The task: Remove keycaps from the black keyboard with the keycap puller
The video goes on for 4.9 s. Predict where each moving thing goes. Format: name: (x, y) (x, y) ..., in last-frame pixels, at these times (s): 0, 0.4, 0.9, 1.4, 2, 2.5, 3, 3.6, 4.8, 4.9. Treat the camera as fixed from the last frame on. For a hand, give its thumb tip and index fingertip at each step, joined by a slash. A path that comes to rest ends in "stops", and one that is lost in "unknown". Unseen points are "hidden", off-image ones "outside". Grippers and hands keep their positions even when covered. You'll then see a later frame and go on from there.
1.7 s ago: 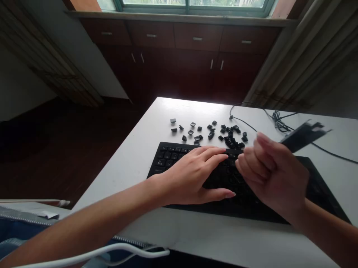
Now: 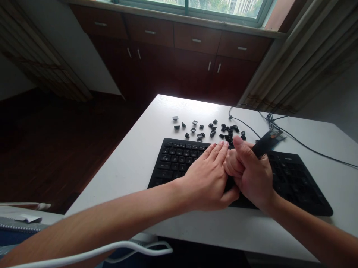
black keycap puller: (256, 151) (294, 156) (284, 139) (273, 141) (262, 168) (246, 170) hidden hidden hidden (270, 153)
left hand: (242, 189)/(238, 152) (241, 177)/(236, 152) (237, 178)/(234, 171) (238, 180)/(236, 172) (232, 186)/(233, 155) (234, 187)/(230, 162) (246, 183)/(240, 166) (242, 177)/(240, 159) (237, 178)/(234, 174) (236, 175)/(234, 171)
right hand: (237, 135)/(247, 168) (269, 126)/(273, 171) (260, 126)/(276, 158) (249, 130)/(265, 157) (260, 177)/(249, 165) (246, 173)/(255, 177) (245, 172)/(257, 177) (247, 169)/(255, 176) unknown

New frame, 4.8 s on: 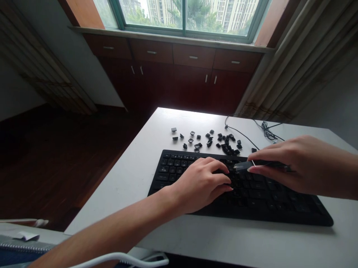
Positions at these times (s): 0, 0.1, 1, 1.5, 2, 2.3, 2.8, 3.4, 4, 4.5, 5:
black keycap puller: hidden (262, 162) (241, 150) (243, 156) (246, 149) (250, 153) (242, 154) (242, 156) (235, 170) (232, 169) (235, 163)
left hand: (233, 188)/(231, 183) (232, 184)/(230, 180) (191, 143)/(194, 144) (215, 191)/(227, 167) unknown

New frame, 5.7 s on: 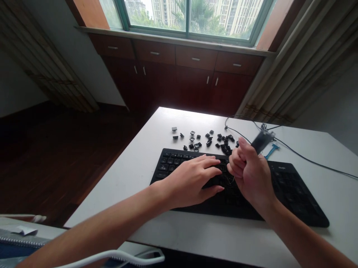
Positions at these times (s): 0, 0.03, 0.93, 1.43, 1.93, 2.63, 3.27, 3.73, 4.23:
black keycap puller: (255, 147) (252, 145) (249, 150) (238, 150) (246, 166) (252, 154) (241, 154) (235, 156) (228, 158)
left hand: (225, 189)/(223, 174) (225, 191)/(224, 173) (229, 195)/(223, 163) (225, 193)/(225, 164) (223, 188)/(225, 163) (221, 189)/(222, 162) (219, 190)/(224, 166) (219, 191)/(227, 165) (222, 188)/(224, 155)
right hand: (241, 136)/(247, 159) (244, 134)/(247, 157) (233, 139)/(239, 163) (223, 143)/(230, 166) (216, 147)/(226, 175) (237, 142)/(242, 167) (224, 144)/(231, 165) (219, 150)/(225, 171) (211, 156)/(218, 177)

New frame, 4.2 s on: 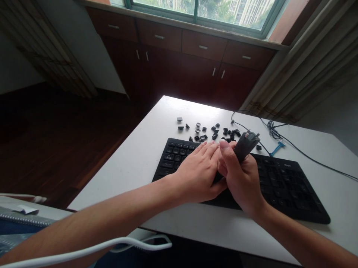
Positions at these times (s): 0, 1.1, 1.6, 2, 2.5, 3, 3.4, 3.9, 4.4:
black keycap puller: (241, 150) (277, 138) (257, 141) (247, 143) (240, 155) (266, 126) (263, 136) (263, 137) (249, 151)
left hand: (228, 181)/(231, 148) (230, 180)/(225, 171) (198, 134)/(198, 134) (201, 135)/(200, 134) (219, 185)/(224, 151) (225, 179)/(227, 156) (218, 183)/(218, 173) (205, 168)/(216, 168) (204, 138)/(206, 134)
right hand: (222, 148)/(228, 169) (252, 129)/(263, 152) (240, 133)/(247, 152) (230, 135)/(235, 154) (221, 143)/(225, 165) (223, 116)/(237, 149) (241, 131)/(256, 151) (247, 136)/(254, 149) (245, 156)/(245, 149)

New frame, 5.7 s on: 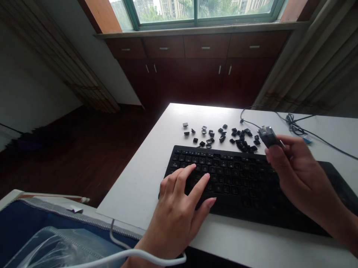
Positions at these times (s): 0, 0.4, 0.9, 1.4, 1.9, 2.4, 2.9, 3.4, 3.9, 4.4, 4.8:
black keycap puller: (275, 147) (255, 145) (254, 174) (250, 199) (245, 143) (245, 141) (237, 147) (231, 150) (226, 147) (219, 146) (230, 110)
left hand: (207, 197)/(209, 176) (206, 200)/(210, 178) (204, 196)/(204, 175) (208, 197)/(209, 177) (210, 201)/(214, 181) (209, 200)/(214, 181) (208, 199)/(212, 180) (220, 182)/(215, 152) (220, 182)/(217, 153) (219, 182)/(217, 155) (223, 180)/(214, 157)
right hand: (269, 154)/(264, 145) (232, 141)/(248, 164) (243, 169)/(237, 166) (247, 190)/(227, 173) (224, 135)/(238, 161) (225, 132)/(236, 156) (219, 138)/(227, 159) (208, 147)/(221, 173) (206, 142)/(219, 166) (199, 145)/(213, 167) (202, 106)/(228, 129)

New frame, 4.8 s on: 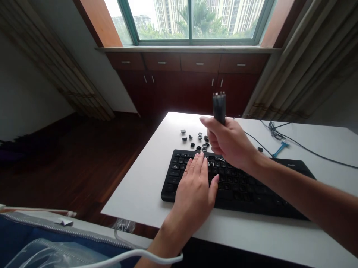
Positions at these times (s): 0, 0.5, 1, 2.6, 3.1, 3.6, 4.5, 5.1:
black keycap puller: (220, 119) (247, 145) (251, 150) (254, 153) (256, 155) (246, 150) (222, 137) (221, 142)
black keycap: (211, 164) hidden hidden (199, 146) stops
left hand: (217, 177)/(210, 158) (214, 166)/(220, 167) (196, 144)/(198, 145) (200, 144)/(200, 143) (200, 143)/(199, 144) (199, 142)/(200, 144) (203, 193)/(205, 173) (203, 193)/(204, 173)
right hand: (200, 116)/(219, 133) (239, 147)/(242, 145) (248, 154)/(248, 147) (251, 159)/(251, 150) (251, 161)/(251, 151) (278, 143)/(286, 154) (209, 131)/(218, 150) (212, 134)/(217, 155)

